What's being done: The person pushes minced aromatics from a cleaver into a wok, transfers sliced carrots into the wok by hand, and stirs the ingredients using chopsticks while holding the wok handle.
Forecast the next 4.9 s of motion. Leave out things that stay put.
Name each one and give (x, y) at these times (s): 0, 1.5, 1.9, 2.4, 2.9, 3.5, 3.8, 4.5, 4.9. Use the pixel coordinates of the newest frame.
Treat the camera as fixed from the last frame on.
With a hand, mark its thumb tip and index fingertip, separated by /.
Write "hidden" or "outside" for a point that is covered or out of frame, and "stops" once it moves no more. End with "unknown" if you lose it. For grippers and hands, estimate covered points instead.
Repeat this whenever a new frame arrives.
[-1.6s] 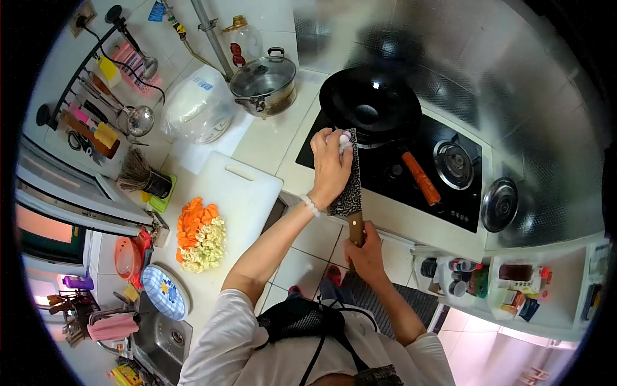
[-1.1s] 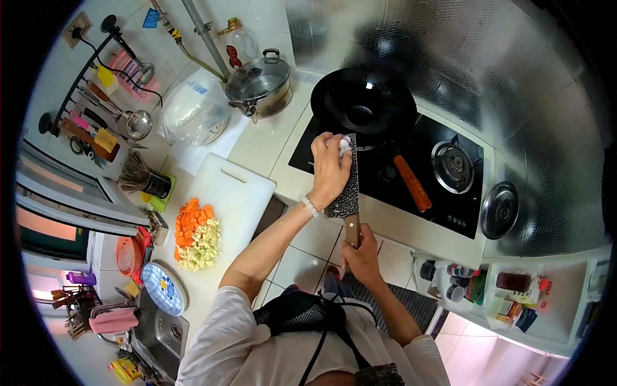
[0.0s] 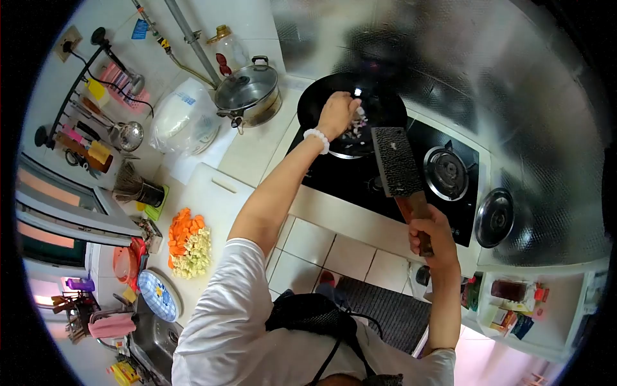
cleaver with wooden handle: (401, 179) (392, 152) (406, 152) (451, 175) (463, 198) (461, 213) (449, 216) (402, 210) (288, 238)
left hand: (358, 101)/(353, 102) (377, 128)/(381, 123) (339, 107)/(339, 87) (390, 241)/(392, 232) (395, 230)/(396, 227) (350, 209)/(350, 207) (347, 125)/(344, 124) (265, 202)/(265, 205) (212, 274)/(214, 270)
right hand: (413, 221)/(415, 214) (398, 181)/(401, 180) (414, 191)/(417, 186) (450, 218)/(452, 209) (456, 244)/(459, 238) (453, 256)/(457, 250) (442, 262)/(445, 257) (401, 264)/(408, 257) (305, 284)/(311, 276)

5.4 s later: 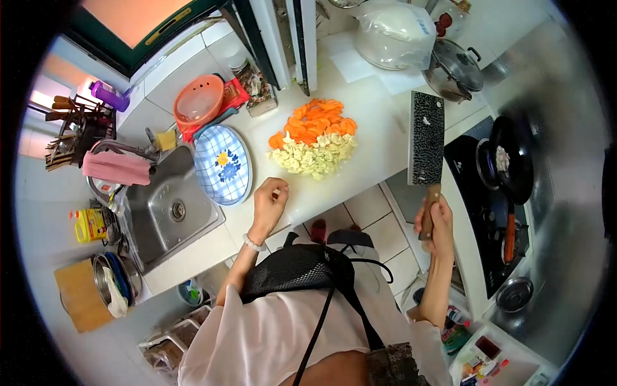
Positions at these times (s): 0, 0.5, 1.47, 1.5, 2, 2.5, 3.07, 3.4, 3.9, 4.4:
cleaver with wooden handle: (426, 154) (379, 157) (366, 159) (367, 157) (367, 159) (371, 161) (378, 160) (375, 159) (368, 148) (368, 154)
left hand: (287, 188)/(287, 186) (308, 163)/(295, 144) (317, 170)/(303, 152) (317, 169)/(303, 151) (332, 166)/(324, 145) (331, 177)/(326, 156) (336, 158)/(330, 143) (338, 161)/(332, 148) (325, 150)/(325, 144) (320, 141)/(320, 139)
right hand: (432, 201)/(426, 199) (402, 188)/(406, 179) (404, 177)/(403, 164) (405, 177)/(404, 164) (404, 182)/(404, 167) (409, 188)/(408, 171) (411, 188)/(413, 173) (407, 186)/(410, 170) (404, 171)/(404, 157) (406, 174)/(405, 161)

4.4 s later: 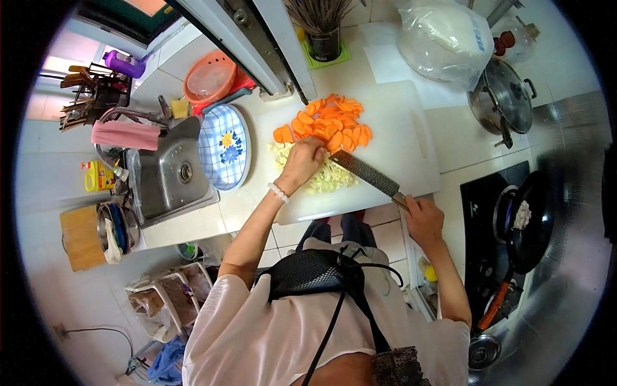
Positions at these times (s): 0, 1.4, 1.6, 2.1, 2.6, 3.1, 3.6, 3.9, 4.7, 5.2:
cleaver with wooden handle: (372, 177) (366, 131) (367, 131) (377, 134) (428, 159) (561, 253) (559, 248) (565, 251) (401, 163) (396, 119)
bunch of carrot slices: (342, 121) (339, 120) (340, 119) (353, 119) (408, 122) (563, 205) (519, 223) (521, 214) stops
left hand: (320, 151)/(322, 147) (362, 120)/(345, 97) (362, 117)/(345, 97) (372, 110)/(363, 93) (430, 124)/(429, 103) (577, 225)/(585, 208) (550, 220)/(553, 208) (559, 202)/(552, 202) (312, 141)/(309, 127) (328, 99)/(324, 87)
right hand: (407, 211)/(410, 196) (376, 156)/(383, 158) (378, 154)/(383, 156) (383, 162)/(388, 166) (424, 192)/(426, 197) (544, 274)/(542, 277) (545, 272)/(548, 276) (548, 279)/(546, 281) (412, 203)/(415, 211) (409, 152)/(415, 159)

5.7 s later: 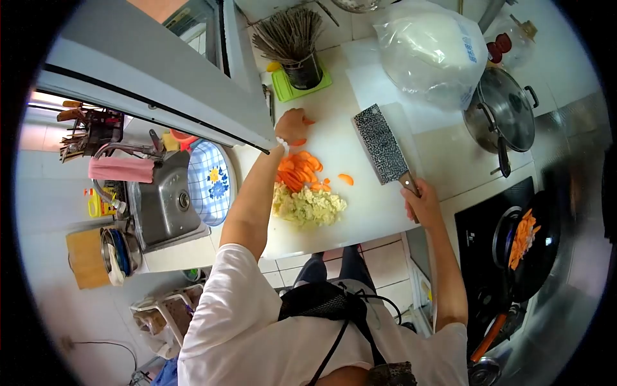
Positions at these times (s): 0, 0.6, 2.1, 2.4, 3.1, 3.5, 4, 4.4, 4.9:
cleaver with wooden handle: (385, 152) (380, 152) (373, 152) (357, 141) (323, 157) (321, 158) (354, 154) (384, 163) (513, 223)
bunch of carrot slices: (300, 170) (300, 170) (300, 170) (300, 170) (304, 168) (310, 162) (349, 154) (382, 156) (492, 184)
left hand: (307, 124)/(306, 120) (306, 124)/(299, 122) (285, 159)/(290, 150) (263, 177)/(251, 164) (296, 185)/(280, 158) (301, 176)/(291, 143) (329, 163)/(330, 126) (359, 162)/(370, 128) (491, 196)/(504, 166)
right hand: (403, 190)/(409, 194) (397, 188)/(403, 193) (392, 184)/(398, 191) (379, 172)/(389, 175) (345, 173)/(356, 171) (339, 174)/(348, 174) (378, 178)/(387, 180) (402, 194)/(410, 200) (513, 254)/(512, 259)

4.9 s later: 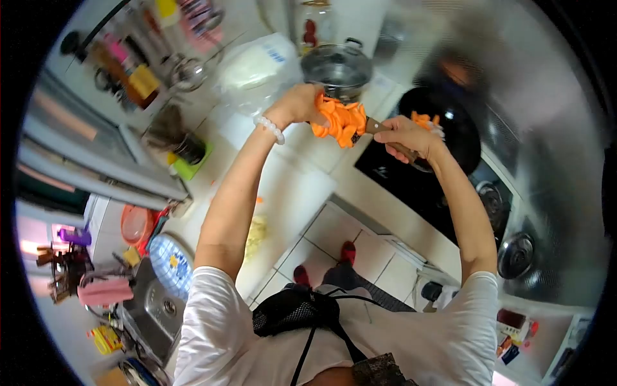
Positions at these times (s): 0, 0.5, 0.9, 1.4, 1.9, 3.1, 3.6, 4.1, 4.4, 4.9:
cleaver with wooden handle: (355, 122) (461, 114) (460, 111) (317, 156) (274, 189) (272, 176) stops
bunch of carrot slices: (340, 120) (448, 122) (423, 129) stops
left hand: (323, 123)/(320, 100) (437, 121)/(438, 102) (423, 119)/(420, 111) (282, 230)/(279, 221) (192, 239)/(188, 233) (204, 226)/(201, 222) (217, 223)/(208, 210) (225, 228)/(219, 226) (226, 228)/(220, 222) (225, 227)/(219, 221)
right hand: (377, 137)/(385, 143) (475, 141)/(480, 142) (475, 144)/(481, 143) (353, 184)/(360, 185) (297, 207)/(306, 207) (294, 187)/(303, 189) stops

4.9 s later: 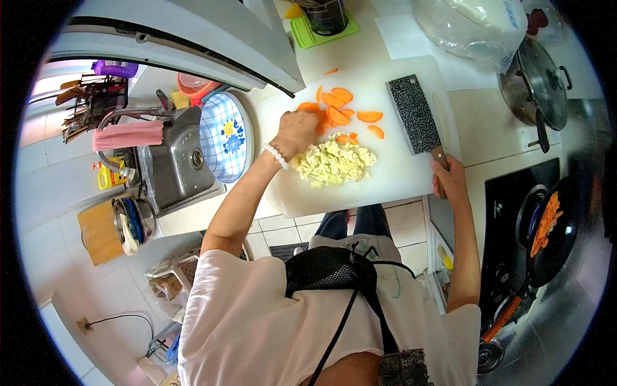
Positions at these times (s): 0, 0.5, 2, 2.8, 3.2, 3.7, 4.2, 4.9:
cleaver with wooden handle: (417, 124) (417, 124) hidden (415, 122) (402, 119) (371, 101) (382, 102) (386, 100)
left hand: (319, 135)/(315, 122) (321, 121)/(319, 110) (351, 135)/(355, 131) (311, 127)/(309, 121) (318, 128)/(312, 124) (312, 123)/(308, 112) (317, 94)/(316, 88) (333, 69)/(324, 67)

